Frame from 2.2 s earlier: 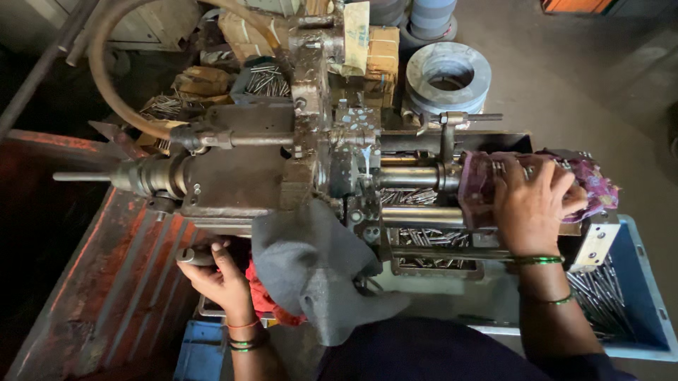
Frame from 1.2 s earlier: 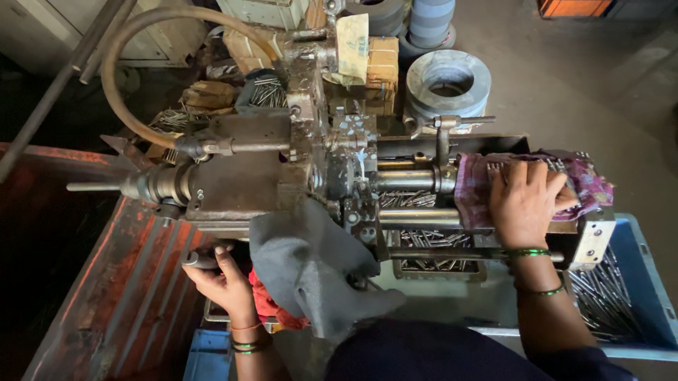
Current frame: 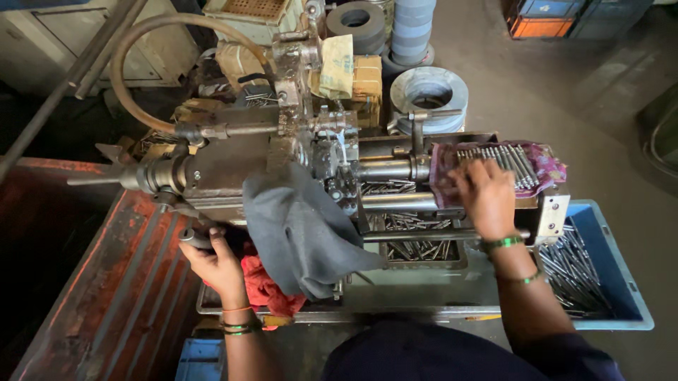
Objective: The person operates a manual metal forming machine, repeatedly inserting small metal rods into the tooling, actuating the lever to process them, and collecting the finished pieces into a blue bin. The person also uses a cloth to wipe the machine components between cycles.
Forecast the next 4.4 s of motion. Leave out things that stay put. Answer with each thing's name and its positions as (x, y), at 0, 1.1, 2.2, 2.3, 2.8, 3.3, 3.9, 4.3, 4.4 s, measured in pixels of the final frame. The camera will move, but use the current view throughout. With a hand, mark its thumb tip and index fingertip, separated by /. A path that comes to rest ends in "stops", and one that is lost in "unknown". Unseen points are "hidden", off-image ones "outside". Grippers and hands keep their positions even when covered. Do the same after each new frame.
small steel rod: (456, 180) hidden (402, 265) (397, 254) (347, 165) (352, 164) (364, 162) (356, 168) (349, 166)
left hand: (212, 227)/(201, 225) (212, 230)/(196, 226) (216, 229)/(190, 226) (217, 230)/(192, 227) (220, 231)/(198, 228) stops
right hand: (452, 177)/(462, 175) (421, 279)/(427, 276) (407, 272)/(403, 262) (399, 257)/(397, 246) (356, 164)/(360, 162) (357, 162)/(360, 161) (385, 159)/(378, 155) (369, 169)/(361, 176) (367, 172)/(355, 170)

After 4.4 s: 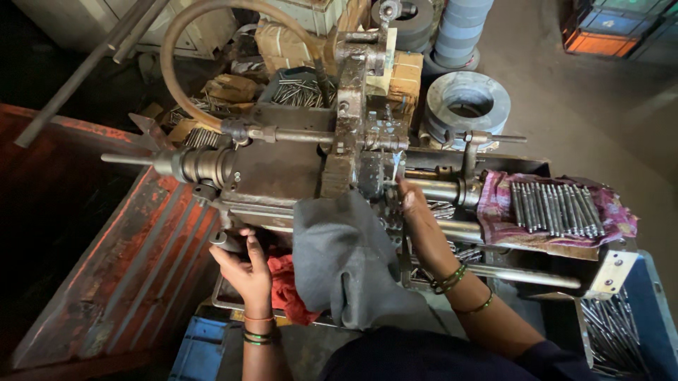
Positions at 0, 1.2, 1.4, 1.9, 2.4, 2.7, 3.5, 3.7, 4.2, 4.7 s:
left hand: (251, 237)/(232, 231) (245, 235)/(227, 232) (248, 236)/(215, 225) (247, 233)/(215, 222) (248, 239)/(226, 235) (250, 241)/(232, 236) (249, 243)/(230, 237) stops
right hand: (414, 195)/(398, 187) (400, 224)/(399, 188) (399, 226)/(399, 188) (394, 227)/(397, 189) (398, 221)/(405, 187) (403, 221)/(405, 191) (413, 223)/(407, 188) (410, 223)/(406, 189) stops

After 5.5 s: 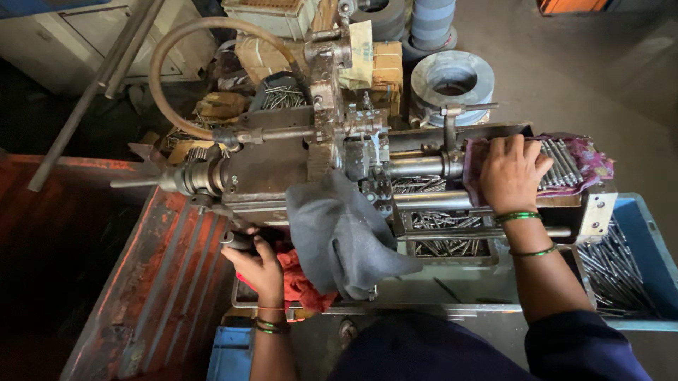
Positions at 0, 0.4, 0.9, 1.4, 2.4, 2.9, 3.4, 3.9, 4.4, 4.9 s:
small steel rod: hidden hidden (415, 154) (401, 163) (401, 167) stops
right hand: (492, 155)/(498, 152) (485, 160)/(495, 153) (424, 160)/(423, 156) (407, 165)/(405, 163) (403, 172)/(403, 171) stops

